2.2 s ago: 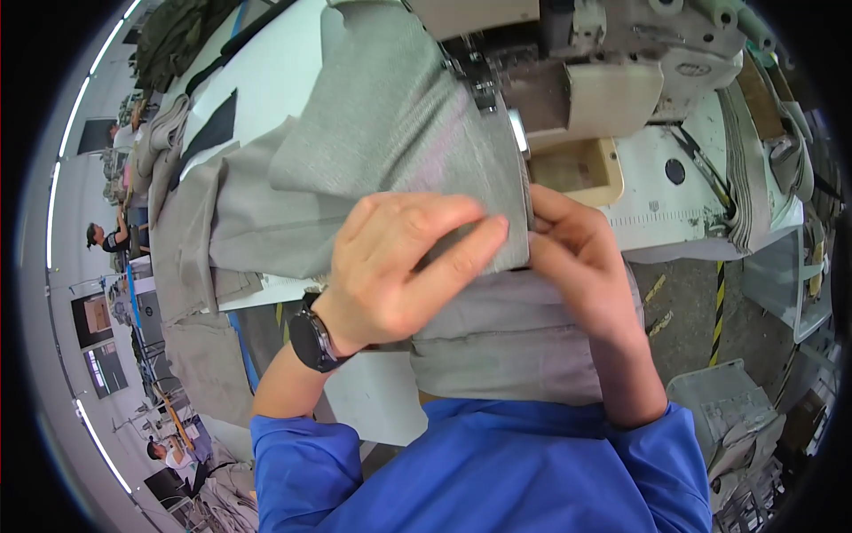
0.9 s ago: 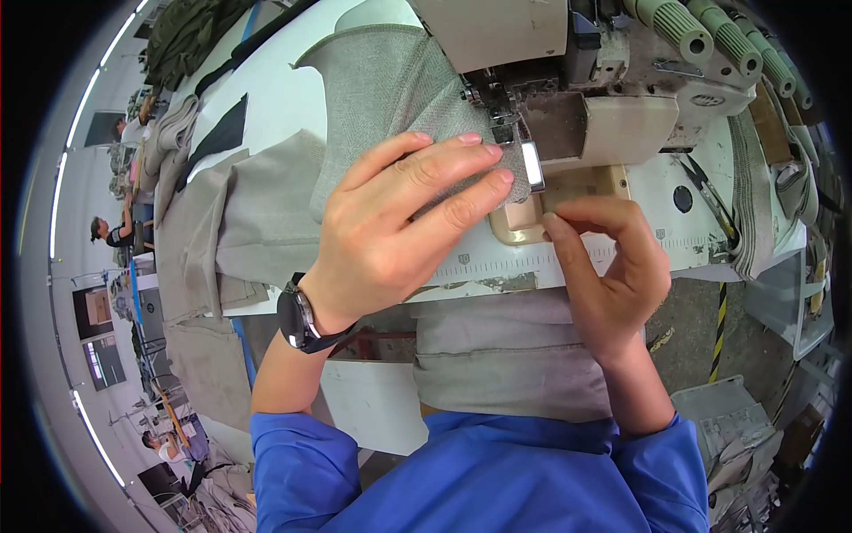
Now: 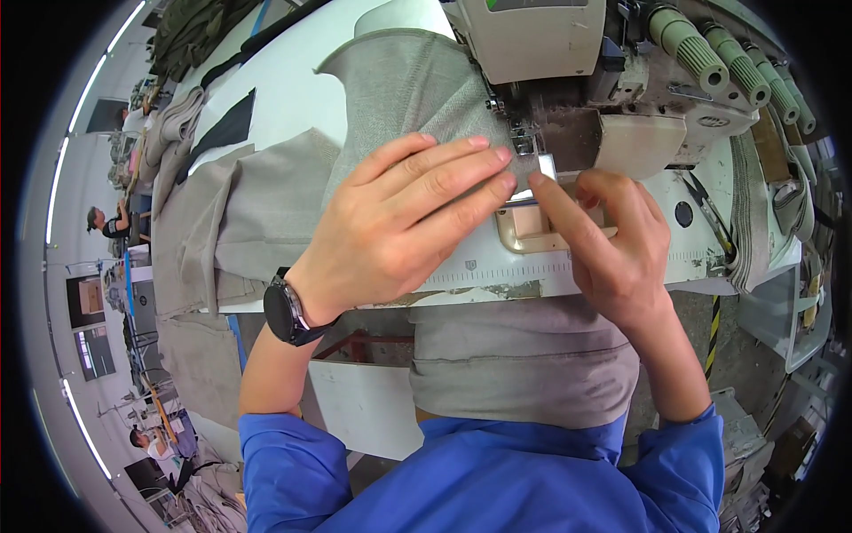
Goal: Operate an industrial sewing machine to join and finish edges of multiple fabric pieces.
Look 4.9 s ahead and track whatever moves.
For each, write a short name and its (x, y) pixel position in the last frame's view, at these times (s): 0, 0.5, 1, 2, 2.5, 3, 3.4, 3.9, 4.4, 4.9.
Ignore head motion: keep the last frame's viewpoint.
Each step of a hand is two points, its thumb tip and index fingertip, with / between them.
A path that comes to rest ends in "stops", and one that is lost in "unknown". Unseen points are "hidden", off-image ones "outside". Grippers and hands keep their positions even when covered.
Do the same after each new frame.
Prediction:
large grey fabric panel: (339, 180) (300, 190) (283, 210) (285, 231) (281, 236) (387, 382) (455, 442) (489, 378) stops
black thread snips: (712, 216) (704, 208) (654, 234) (566, 248) (530, 193) hidden (829, 352) (794, 372) (733, 396) (634, 414)
narrow grey ribbed strip: hidden hidden hidden hidden hidden hidden hidden hidden (736, 203) (623, 354)
left hand: (453, 211)/(504, 182) (455, 154)/(489, 117) (394, 173)/(410, 133) (408, 233)/(402, 207) (403, 234)/(398, 208) (228, 340)/(217, 336) (212, 389)/(199, 379) (336, 416)/(346, 403) (524, 401)/(556, 361) (576, 264)/(605, 272)
right hand: (575, 216)/(543, 174) (709, 214)/(715, 178) (661, 255)/(656, 208) (541, 222)/(547, 201) (508, 181)/(507, 150) (735, 479)/(755, 468) (813, 351)/(809, 342) (706, 395)/(709, 394) (758, 186)/(761, 175) (634, 356)/(644, 355)

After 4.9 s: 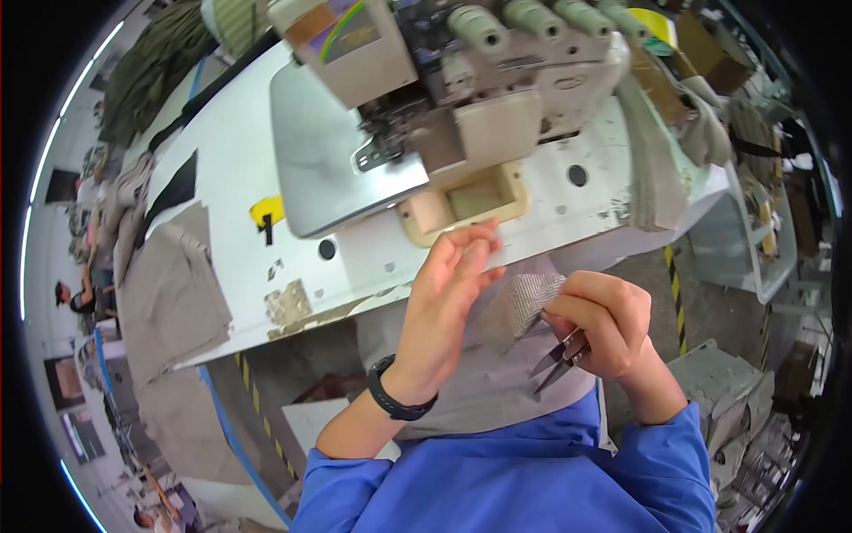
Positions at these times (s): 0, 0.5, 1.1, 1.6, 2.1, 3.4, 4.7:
black thread snips: (563, 357) (494, 311) (481, 314) (490, 353) (333, 399) (460, 259) (500, 277)
narrow grey ribbed strip: (526, 300) (373, 279) (416, 221) (412, 219) (412, 219) hidden hidden
large grey fabric panel: (170, 293) (170, 293) (170, 293) (164, 311) (204, 343) (246, 248) (269, 251)
left hand: (468, 238)/(503, 241) (393, 270)/(394, 235) (415, 229)/(399, 172) (198, 328)/(192, 321) (292, 389)/(297, 388) (363, 181)/(350, 168) (406, 235)/(409, 181)
right hand: (551, 307)/(553, 298) (423, 300)/(441, 292) (438, 314)/(441, 306) (465, 350)/(470, 339) (320, 390)/(293, 365) (415, 260)/(428, 257) (444, 274)/(450, 285)

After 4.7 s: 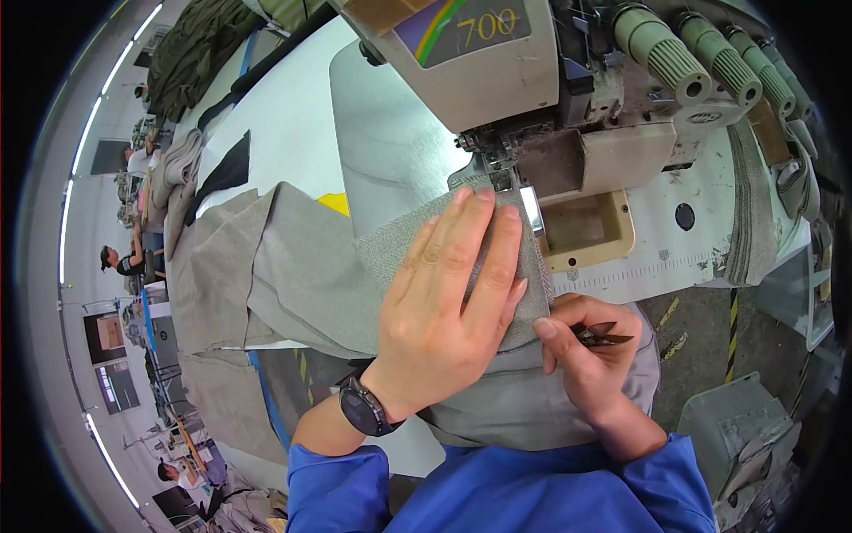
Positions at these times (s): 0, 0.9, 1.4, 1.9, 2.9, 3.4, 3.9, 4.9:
black thread snips: (596, 336) (587, 291) (581, 276) (569, 275) (558, 311) (558, 289) (560, 279) (575, 272)
large grey fabric panel: (333, 273) (369, 285) (375, 358) (383, 348) (341, 299) (337, 288) (328, 296) (320, 301)
left hand: (500, 274)/(514, 217) (486, 346)/(483, 335) (416, 396)/(404, 391) (317, 393)/(367, 370) (499, 338)/(517, 311) (492, 290)/(512, 245) (489, 271)/(503, 218) (473, 280)/(494, 253)
right hand: (537, 322)/(541, 335) (529, 280)/(531, 303) (535, 267)/(528, 277) (519, 285)/(518, 276) (508, 322)/(500, 315) (509, 297)/(499, 282) (513, 283)/(500, 273) (517, 272)/(513, 266)

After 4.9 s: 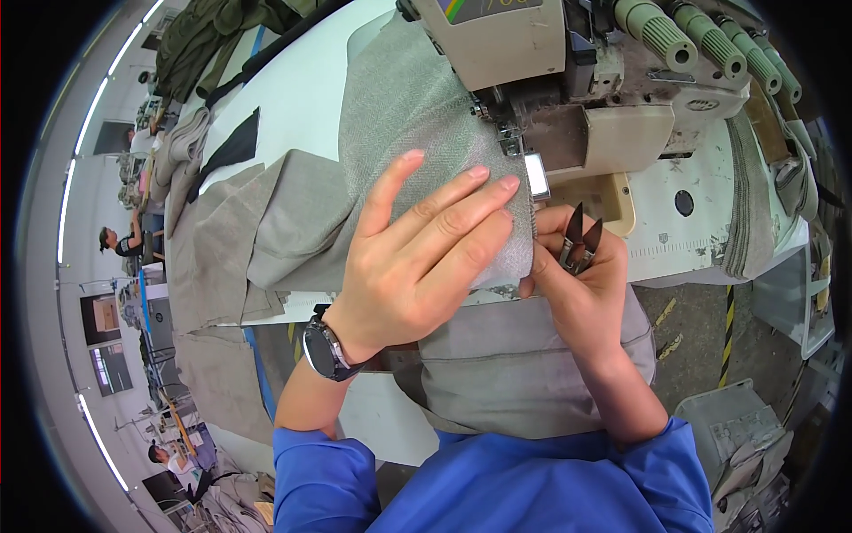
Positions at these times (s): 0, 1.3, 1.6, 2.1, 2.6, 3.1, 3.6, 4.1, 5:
black thread snips: (578, 243) (562, 292) (551, 283) (570, 296) (561, 265) (580, 239) (449, 121) (561, 379) hidden
large grey fabric panel: (339, 213) (332, 206) (332, 203) (334, 204) (332, 199) (308, 206) (309, 223) (360, 250) (536, 360)
left hand: (478, 245)/(500, 217) (473, 199)/(508, 176) (471, 205)/(516, 174) (471, 216)/(524, 171) (479, 223)/(513, 168) (482, 176)/(459, 97) (475, 218)/(402, 154) (405, 306)/(405, 289) (309, 419)/(314, 420)
right hand: (522, 240)/(518, 234) (557, 226)/(540, 201) (564, 240)/(535, 200) (570, 239)/(549, 203) (581, 227)/(537, 175) (579, 250)/(558, 199) (498, 159)/(470, 118) (529, 350)/(506, 335) (741, 403)/(732, 399)

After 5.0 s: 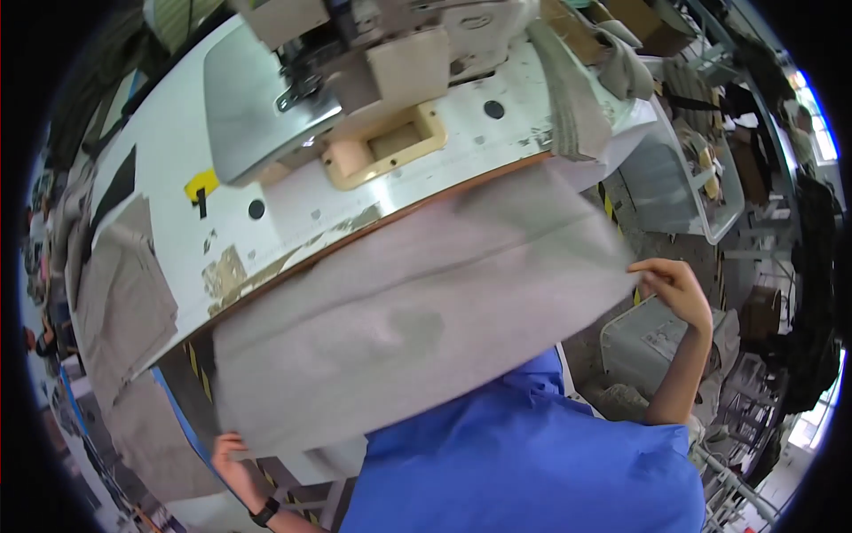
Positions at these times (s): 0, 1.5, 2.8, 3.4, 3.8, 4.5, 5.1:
black thread snips: hidden (370, 228) (271, 362) (387, 154) (379, 162) (396, 210) (403, 187)
large grey fabric panel: (419, 313) (380, 309) stops
narrow grey ribbed strip: (572, 100) (318, 178) (280, 167) (280, 167) hidden hidden hidden
large grey fabric panel: (122, 300) (122, 300) (147, 306) (216, 207) (178, 189) (185, 177) (195, 180)
left hand: (236, 447)/(241, 447) (297, 166)/(296, 136) (235, 362)/(221, 345) (145, 170)/(135, 141) (290, 114)/(281, 106) (286, 137)/(281, 133) (331, 172)/(322, 105)
right hand: (648, 277)/(636, 278) (328, 249)/(332, 234) (257, 345)/(229, 311) (349, 147)/(354, 152) (328, 168)/(349, 160) (356, 207)/(378, 236) (360, 181)/(379, 212)

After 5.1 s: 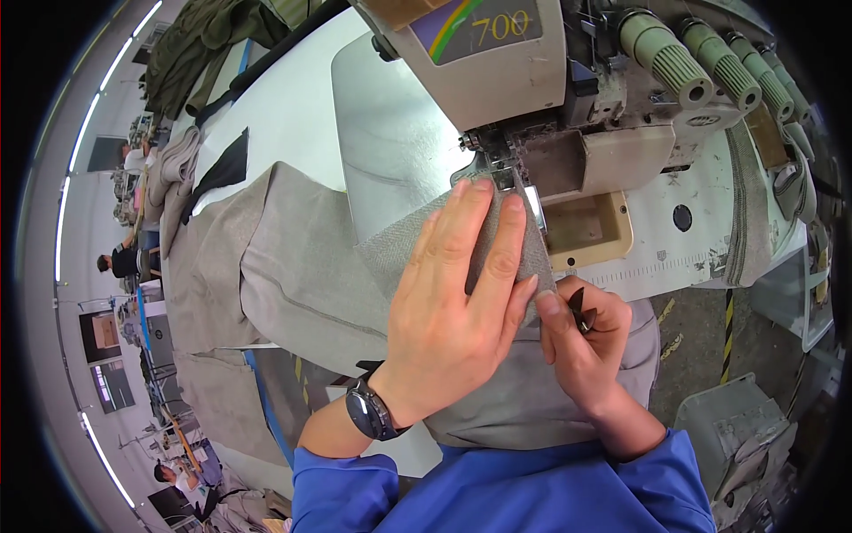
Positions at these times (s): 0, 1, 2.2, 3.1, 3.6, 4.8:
black thread snips: (580, 312) (567, 310) (561, 299) (590, 319) (595, 330) (562, 274)
large grey fabric panel: (333, 273) (388, 330) (341, 290) (418, 314) (386, 322) (324, 260)
left hand: (506, 274)/(514, 197) (448, 410)/(412, 395) (485, 318)/(486, 326) (459, 347)/(489, 327) (486, 308)/(495, 270) (478, 316)/(508, 256)
right hand: (537, 292)/(547, 328) (529, 311)/(535, 330) (510, 304)/(502, 300) (536, 342)/(532, 306) (538, 350)/(543, 279) (509, 285)/(514, 281)

